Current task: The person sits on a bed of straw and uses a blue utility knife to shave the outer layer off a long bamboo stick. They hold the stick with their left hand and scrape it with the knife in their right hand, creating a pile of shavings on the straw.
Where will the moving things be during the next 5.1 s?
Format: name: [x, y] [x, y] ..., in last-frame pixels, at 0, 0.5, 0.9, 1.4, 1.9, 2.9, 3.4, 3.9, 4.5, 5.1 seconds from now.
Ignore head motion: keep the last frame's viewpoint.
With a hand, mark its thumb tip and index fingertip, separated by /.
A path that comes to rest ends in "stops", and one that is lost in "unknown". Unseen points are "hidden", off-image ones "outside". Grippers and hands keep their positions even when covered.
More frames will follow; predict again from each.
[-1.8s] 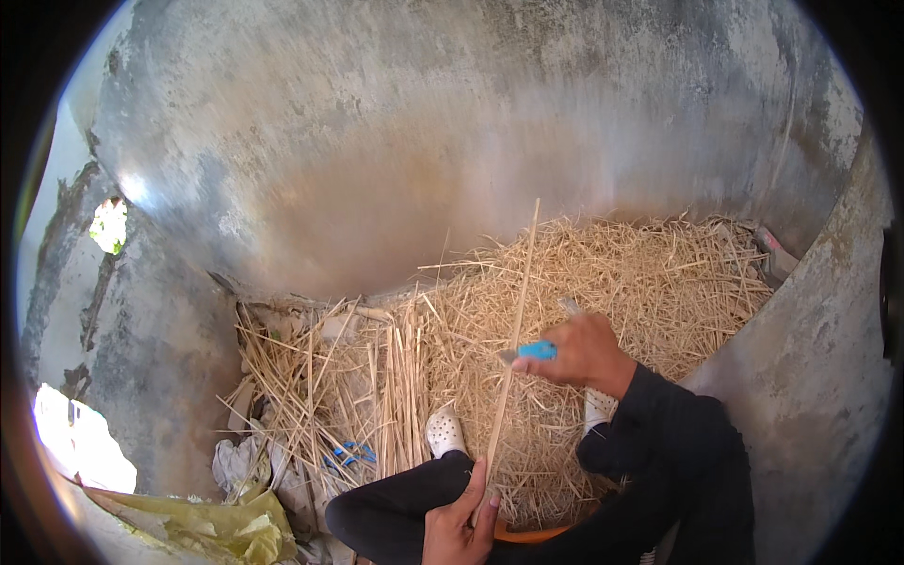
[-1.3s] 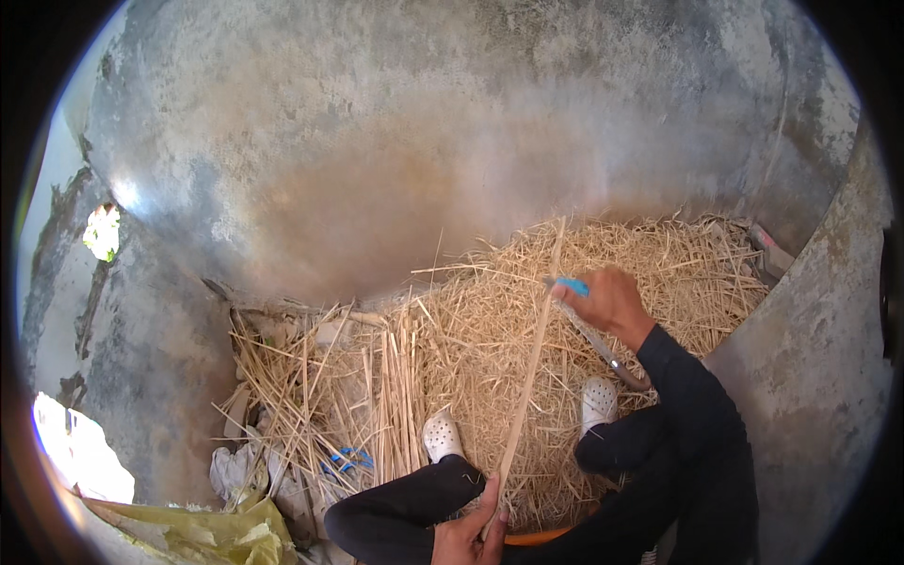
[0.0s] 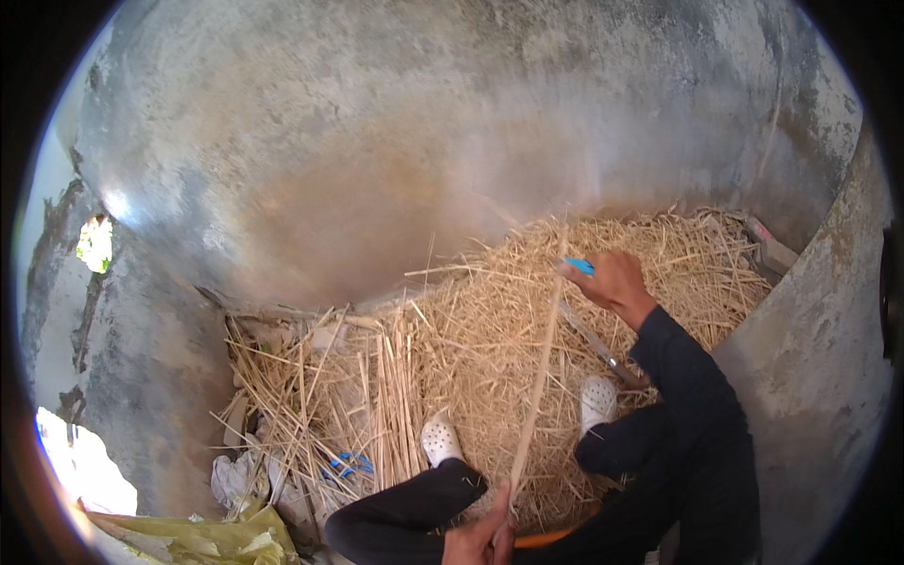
long flat bamboo strip: [535, 403] [489, 415] [495, 383] [497, 387] [544, 396] [507, 386] [515, 394] [553, 397] [514, 410] [504, 415]
blue utility knife: [581, 266] [599, 275] [536, 344] [525, 375] [599, 234] [546, 326] [544, 335] [587, 227] [567, 297] [536, 361]
left hand: [504, 524]/[498, 496] [492, 502]/[486, 474] [491, 508]/[482, 477] [489, 517]/[478, 484] [515, 530]/[505, 497] [504, 508]/[499, 476] [509, 518]/[507, 485] [535, 535]/[538, 506] [496, 492]/[507, 465] [501, 466]/[497, 435]
right hand: [553, 283]/[590, 293] [577, 266]/[610, 298] [515, 366]/[555, 352] [508, 389]/[546, 364] [582, 227]/[615, 251] [524, 344]/[561, 340] [523, 370]/[559, 348] [568, 228]/[599, 244] [538, 305]/[546, 333] [517, 389]/[565, 373]

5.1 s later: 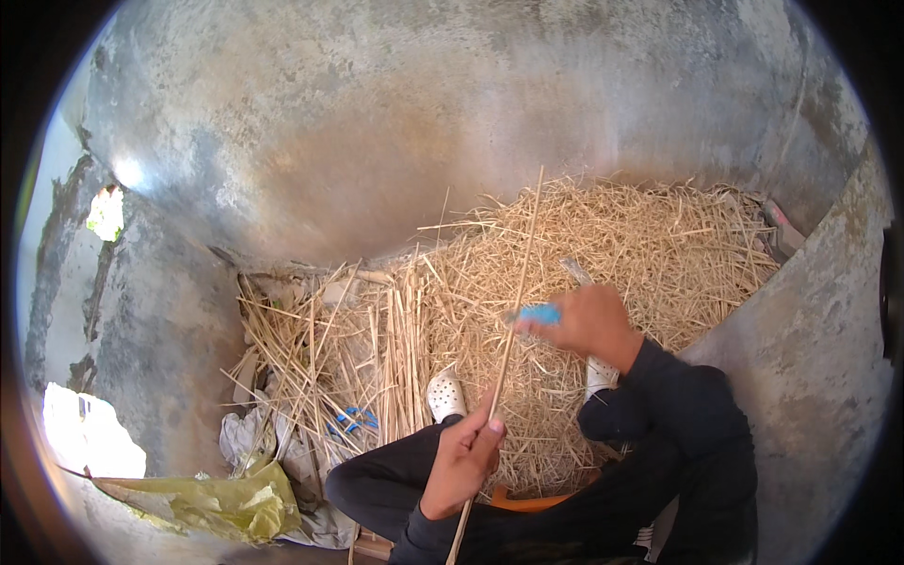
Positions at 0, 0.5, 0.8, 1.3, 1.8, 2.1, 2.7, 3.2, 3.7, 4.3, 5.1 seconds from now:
long flat bamboo strip: [504, 367] [497, 366] [500, 370] [508, 365] [538, 374] [495, 344] [514, 351] [510, 364] [497, 342] [491, 337] [501, 329]
blue utility knife: [540, 314] [524, 348] [525, 347] [538, 327] [645, 191] [522, 341] [564, 252] [544, 256] [618, 220] [516, 349] [534, 327]
left hand: [498, 419]/[497, 388] [496, 432]/[485, 395] [497, 434]/[487, 399] [504, 438]/[495, 402] [523, 441]/[521, 407] [487, 409]/[486, 379] [500, 442]/[498, 418] [508, 449]/[502, 431] [483, 426]/[494, 401] [474, 423]/[493, 407] [476, 419]/[499, 426]
right hand: [519, 340]/[569, 329] [510, 345]/[555, 331] [513, 343]/[555, 326] [528, 317]/[560, 307] [619, 179]/[642, 216] [511, 343]/[557, 329] [536, 275]/[576, 279] [528, 276]/[566, 278] [594, 215]/[622, 246] [503, 361]/[546, 335] [517, 343]/[560, 324]

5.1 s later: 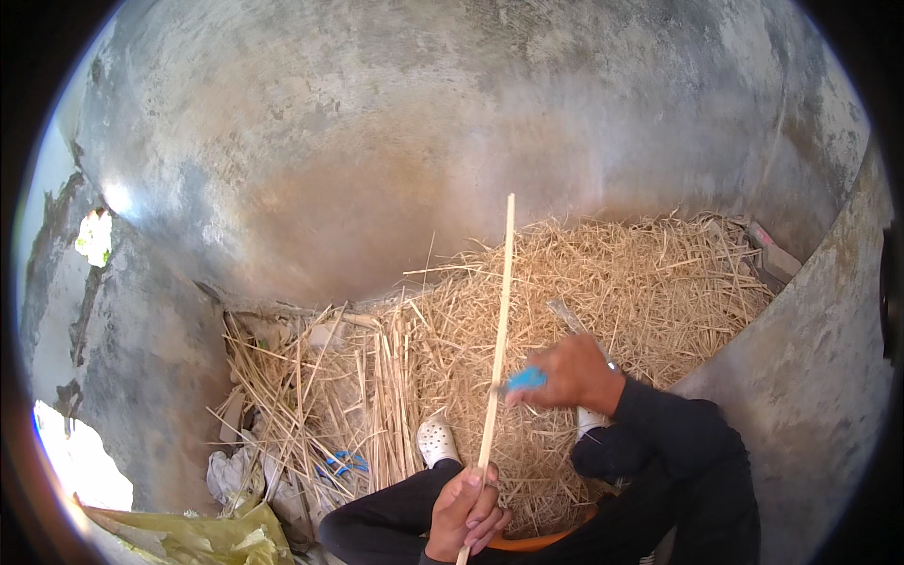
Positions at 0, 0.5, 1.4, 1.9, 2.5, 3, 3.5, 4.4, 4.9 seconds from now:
long flat bamboo strip: [496, 384] [581, 408] [513, 412] [495, 399] [535, 396] [491, 391] [494, 396] [571, 391] [494, 398]
blue utility knife: [528, 379] [646, 223] [558, 296] [535, 350] [583, 270] [566, 325] [522, 396] [651, 240] [536, 351]
left hand: [473, 473]/[497, 478] [522, 501]/[535, 512] [491, 500]/[504, 500] [487, 488]/[500, 491] [506, 500]/[511, 511] [480, 477]/[494, 483] [480, 483]/[497, 489] [523, 499]/[534, 505] [474, 486]/[493, 494]
right hand: [511, 396]/[553, 374] [618, 211]/[639, 244] [525, 334]/[561, 335] [521, 363]/[561, 346] [553, 288]/[589, 293] [555, 331]/[579, 337] [508, 408]/[549, 378] [629, 228]/[649, 263] [516, 380]/[554, 365]

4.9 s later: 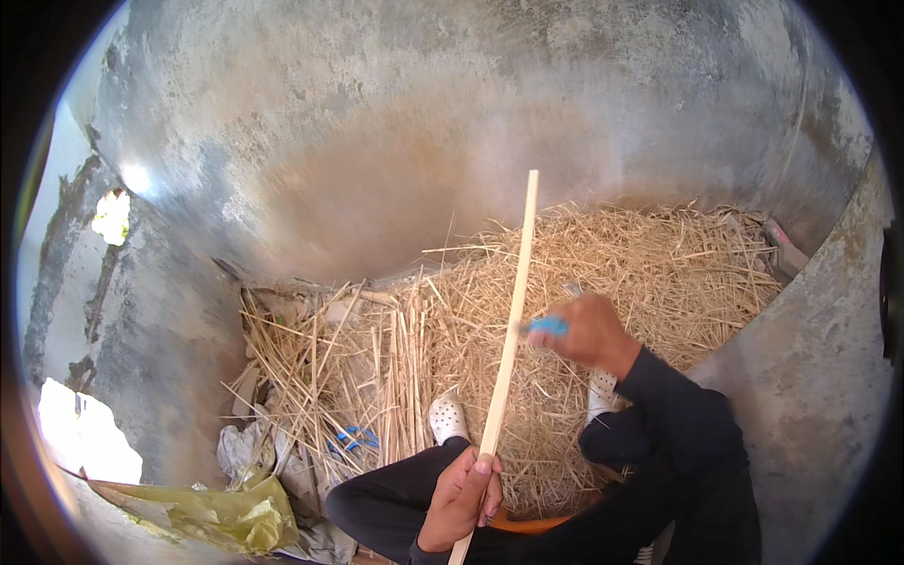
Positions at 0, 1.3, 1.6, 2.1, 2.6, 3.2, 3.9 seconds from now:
long flat bamboo strip: [506, 370] [521, 366] [600, 372] [511, 357] [593, 364] [524, 342] [520, 347]
blue utility knife: [548, 326] [574, 280] [631, 198] [543, 343] [669, 207] [556, 309] [546, 348]
left hand: [481, 457]/[500, 466] [491, 465]/[507, 478] [524, 476]/[540, 491] [488, 454]/[502, 468] [532, 471]/[536, 489] [505, 435]/[513, 452] [498, 450]/[508, 464]
right hand: [527, 354]/[565, 342] [553, 294]/[591, 285] [603, 191]/[625, 228] [525, 365]/[570, 342] [646, 189]/[659, 229] [537, 339]/[572, 325] [527, 374]/[563, 344]

